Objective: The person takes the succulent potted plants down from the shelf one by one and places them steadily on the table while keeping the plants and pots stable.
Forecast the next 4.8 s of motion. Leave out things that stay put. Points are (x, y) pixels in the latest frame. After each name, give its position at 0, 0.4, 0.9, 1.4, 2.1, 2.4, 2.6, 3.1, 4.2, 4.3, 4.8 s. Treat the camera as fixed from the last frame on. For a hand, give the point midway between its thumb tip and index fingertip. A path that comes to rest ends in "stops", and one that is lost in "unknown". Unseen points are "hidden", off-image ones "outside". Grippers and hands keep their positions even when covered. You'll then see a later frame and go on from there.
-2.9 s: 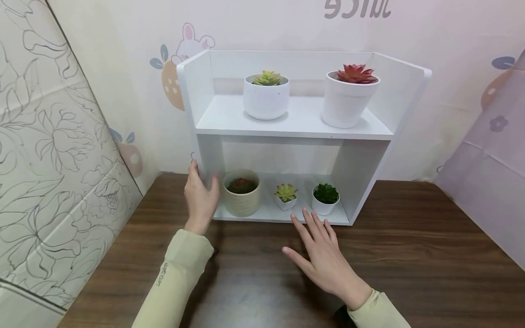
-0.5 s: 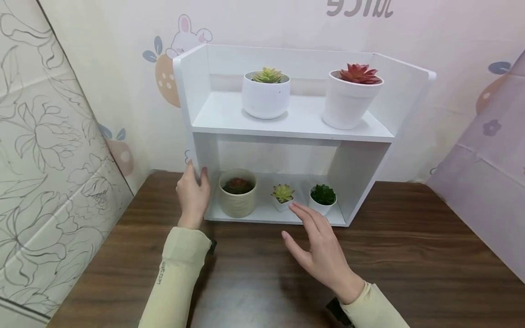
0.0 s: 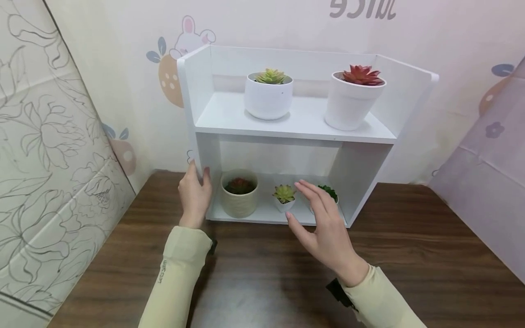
right hand: (300, 200) (302, 185) (305, 173) (302, 156) (292, 132) (292, 124) (295, 120) (295, 111) (290, 99) (289, 98) (287, 92)

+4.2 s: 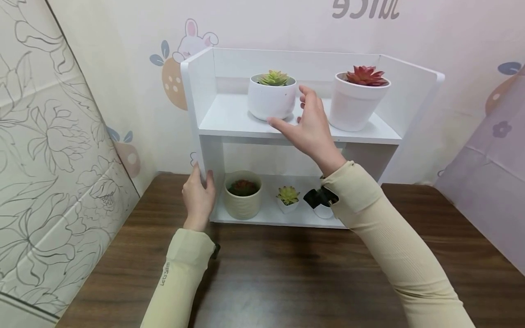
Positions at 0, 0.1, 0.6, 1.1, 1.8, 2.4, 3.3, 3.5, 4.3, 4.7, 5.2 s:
green succulent in round white pot: (272, 97) (272, 97) (272, 97) (272, 97) (272, 96) (274, 98) (274, 101) (274, 102) (276, 104) (278, 104) (281, 106)
right hand: (293, 100) (293, 99) (290, 93) (288, 89) (286, 87) (286, 88) (286, 91) (287, 92) (290, 93) (292, 94) (294, 96)

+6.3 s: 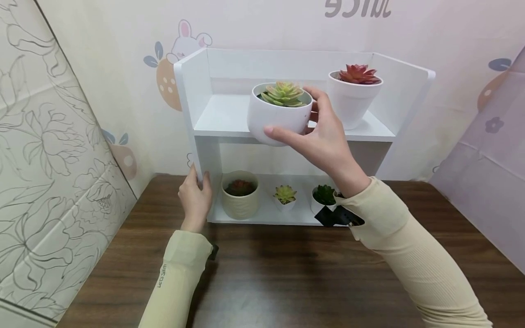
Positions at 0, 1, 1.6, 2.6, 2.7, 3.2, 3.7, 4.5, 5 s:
green succulent in round white pot: (280, 114) (284, 123) (284, 132) (282, 144) (282, 146) (281, 152) (282, 157) (281, 166) (280, 175)
right hand: (292, 106) (298, 115) (300, 125) (297, 141) (297, 142) (296, 149) (297, 154) (297, 165) (295, 173)

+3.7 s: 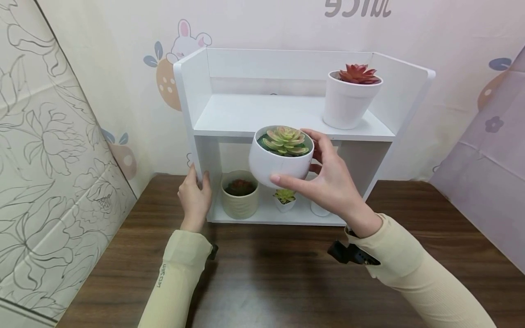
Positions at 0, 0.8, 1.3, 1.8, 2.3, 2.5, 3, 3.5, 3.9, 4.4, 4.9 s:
green succulent in round white pot: (281, 157) (281, 166) (280, 175) (279, 181) (279, 188) (278, 191) (276, 195) (276, 200) (275, 205) (274, 211) (270, 218)
right hand: (297, 153) (296, 165) (295, 173) (295, 180) (295, 188) (293, 190) (291, 195) (290, 200) (289, 205) (287, 211) (283, 218)

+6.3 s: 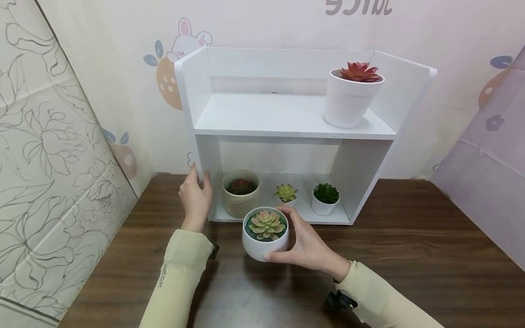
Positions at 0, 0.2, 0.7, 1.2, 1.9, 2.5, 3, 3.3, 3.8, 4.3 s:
green succulent in round white pot: (266, 233) (266, 236) (265, 239) (267, 241) (267, 245) (266, 246) (268, 247) (268, 248) stops
right hand: (278, 232) (278, 234) (278, 237) (278, 239) (278, 243) (278, 244) (279, 245) (280, 247) stops

